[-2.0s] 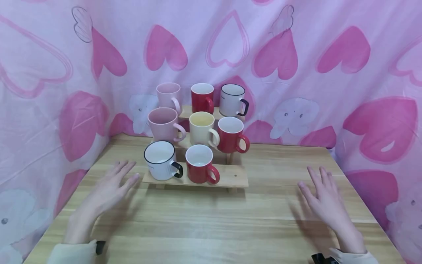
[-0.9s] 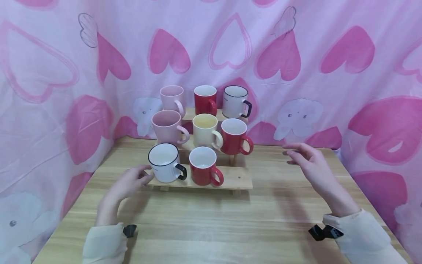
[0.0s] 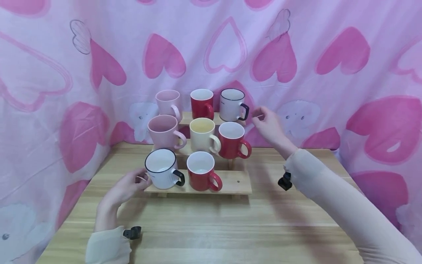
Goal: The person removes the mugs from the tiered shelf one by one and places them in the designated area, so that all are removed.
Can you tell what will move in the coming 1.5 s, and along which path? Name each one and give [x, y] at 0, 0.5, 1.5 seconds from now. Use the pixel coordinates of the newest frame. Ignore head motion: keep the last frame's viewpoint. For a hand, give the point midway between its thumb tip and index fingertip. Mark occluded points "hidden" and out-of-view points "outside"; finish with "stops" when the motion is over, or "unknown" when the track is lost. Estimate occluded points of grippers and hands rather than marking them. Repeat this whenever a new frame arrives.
right hand: [255, 116] [246, 107] [245, 102]

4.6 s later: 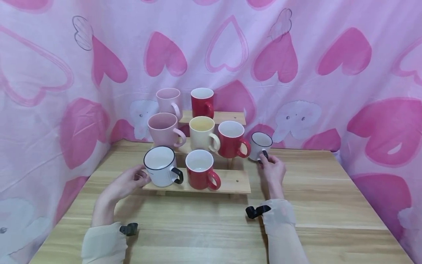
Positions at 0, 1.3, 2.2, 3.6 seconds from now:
right hand: [263, 155] [262, 155] [273, 146] [210, 127]

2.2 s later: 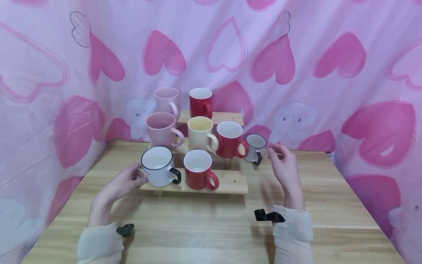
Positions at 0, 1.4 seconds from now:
right hand: [271, 147] [209, 127]

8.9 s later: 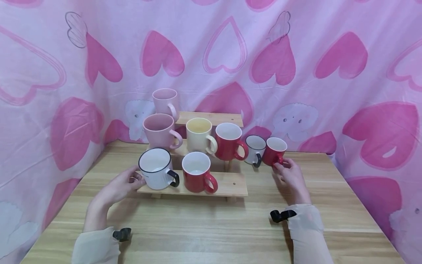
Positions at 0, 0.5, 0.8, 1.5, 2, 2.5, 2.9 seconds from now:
right hand: [280, 161] [290, 152] [292, 144] [259, 151] [203, 146] [174, 134] [168, 112]

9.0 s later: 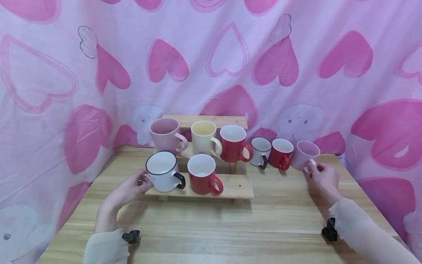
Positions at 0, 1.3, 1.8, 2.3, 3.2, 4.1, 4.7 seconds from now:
right hand: [312, 166] [313, 164] [307, 161] [289, 146] [254, 144] [244, 150] [245, 148]

